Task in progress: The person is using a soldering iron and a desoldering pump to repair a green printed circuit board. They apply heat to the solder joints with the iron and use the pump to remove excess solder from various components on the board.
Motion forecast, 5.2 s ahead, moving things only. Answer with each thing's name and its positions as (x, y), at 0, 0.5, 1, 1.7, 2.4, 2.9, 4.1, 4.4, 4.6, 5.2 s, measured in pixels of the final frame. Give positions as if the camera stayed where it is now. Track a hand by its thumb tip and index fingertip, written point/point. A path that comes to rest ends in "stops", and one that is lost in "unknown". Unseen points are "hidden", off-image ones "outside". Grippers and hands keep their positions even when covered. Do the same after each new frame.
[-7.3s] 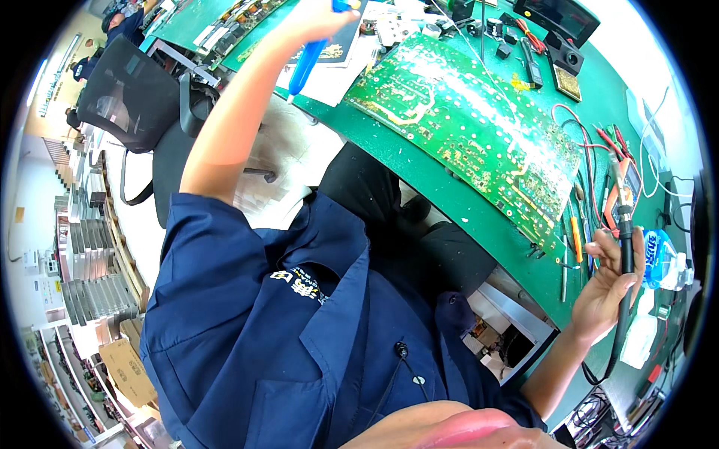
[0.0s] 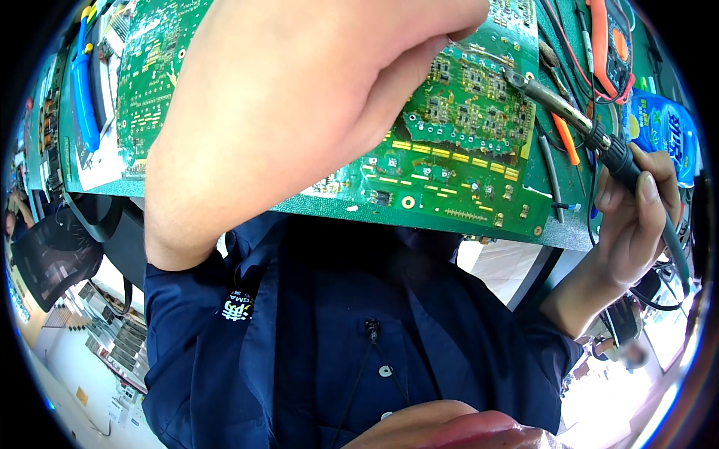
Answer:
soldering iron: (612, 155) (612, 165) (610, 173) (607, 149) (612, 153) (610, 151) (610, 143) (604, 127) (603, 123) (601, 121)
blue desoldering pump: (82, 90) (82, 90) (82, 90) (82, 90) (36, 133) (168, 414) (554, 362) (558, 256) (549, 264) (541, 325)
thin silver solder wire: hidden hidden (468, 49) outside stops
right hand: (650, 184)/(625, 140) (645, 200)/(629, 152) (637, 207)/(627, 168) (635, 164)/(625, 144) (639, 168)/(621, 155) (637, 166)/(618, 149) (637, 159)/(618, 149) (638, 148)/(613, 124) (638, 144)/(611, 120) (637, 143)/(610, 119)

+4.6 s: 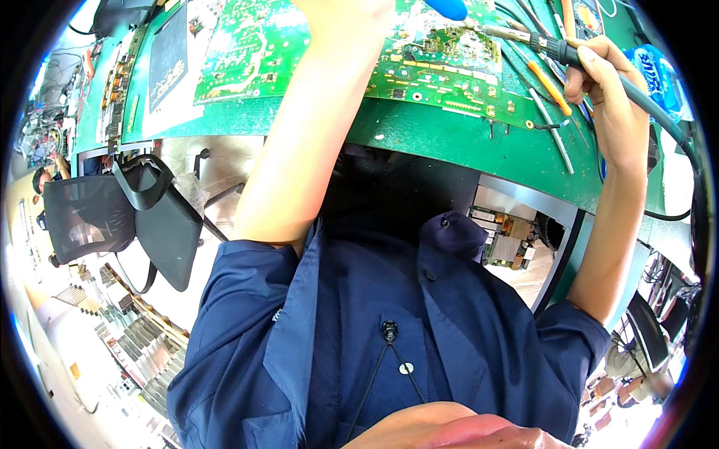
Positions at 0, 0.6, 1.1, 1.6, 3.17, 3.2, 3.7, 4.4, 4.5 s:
soldering iron: (558, 49) (557, 49) (565, 55) (597, 49) (579, 54) (606, 56) (615, 44) (585, 42) (586, 41)
blue desoldering pump: (443, 6) (439, 6) outside (117, 140) (332, 78) (302, 71) (156, 60) (167, 50) (167, 50)
thin silver solder wire: outside outside outside outside outside outside outside (384, 31) (386, 38)
right hand: (587, 51)/(566, 48) (587, 50)/(566, 48) (589, 56)/(572, 53) (630, 61)/(602, 43) (644, 260)/(603, 91) (661, 233)/(616, 86) unknown

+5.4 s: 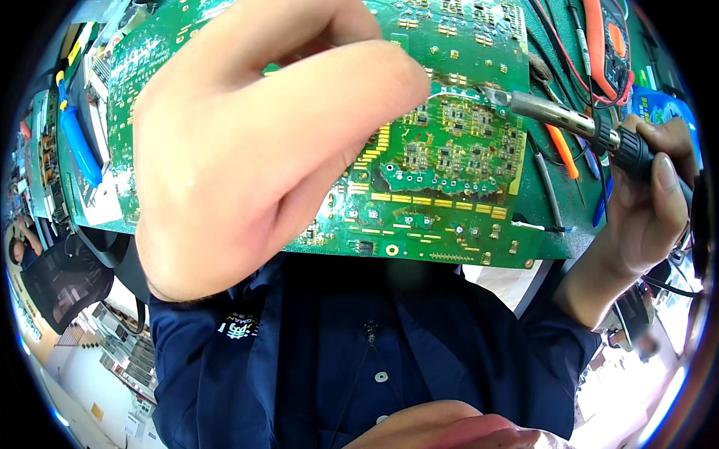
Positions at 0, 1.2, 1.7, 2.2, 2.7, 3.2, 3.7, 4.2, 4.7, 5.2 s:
soldering iron: (629, 152) (614, 179) (612, 193) (613, 187) (610, 152) (607, 134) (607, 131) (602, 125) (600, 129) (605, 125)
blue desoldering pump: (73, 132) (73, 132) (73, 132) (73, 132) (73, 132) (73, 132) (52, 136) (49, 311) outside outside
thin silver solder wire: (447, 95) (477, 87) (468, 82) (461, 79) (384, 32) outside stops
left hand: (370, 98)/(413, 88) (401, 114)/(439, 93) (405, 122)/(432, 96) (396, 119)/(414, 85) (341, 119)/(351, 51) (63, 130)/(49, 132) (34, 128)/(44, 119) unknown
right hand: (662, 162)/(639, 122) (648, 201)/(627, 155) (645, 218)/(631, 165) (647, 209)/(633, 157) (643, 163)/(625, 144) (637, 136)/(622, 139) (635, 127)/(618, 140) (637, 131)/(610, 111) stops

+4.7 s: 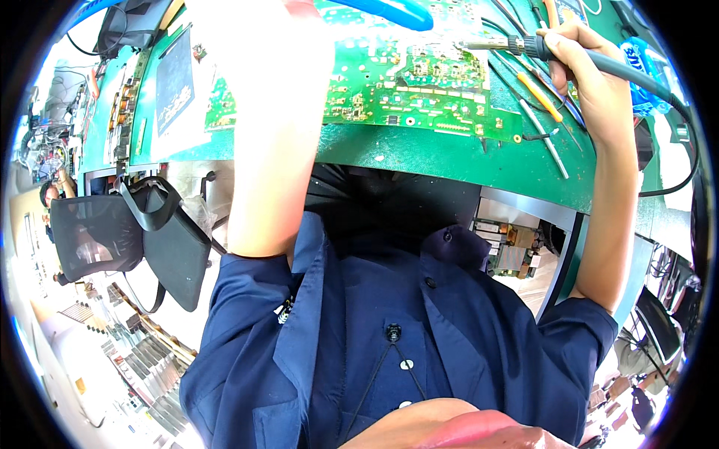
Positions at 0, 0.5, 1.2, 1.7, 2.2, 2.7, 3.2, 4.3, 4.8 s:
soldering iron: (536, 47) (540, 45) (537, 45) (539, 46) (539, 47) (565, 32) (593, 11) (481, 101) hidden
blue desoldering pump: (359, 3) (399, 4) (351, 27) (356, 27) (315, 18) (130, 159) (169, 116) (372, 108) (248, 88)
right hand: (552, 36)/(542, 40) (554, 34)/(542, 40) (557, 29)/(555, 44) (559, 29)/(556, 42) (556, 36)/(546, 45) (588, 28)/(562, 20) (635, 49)/(594, 16) (471, 277)/(485, 117) unknown

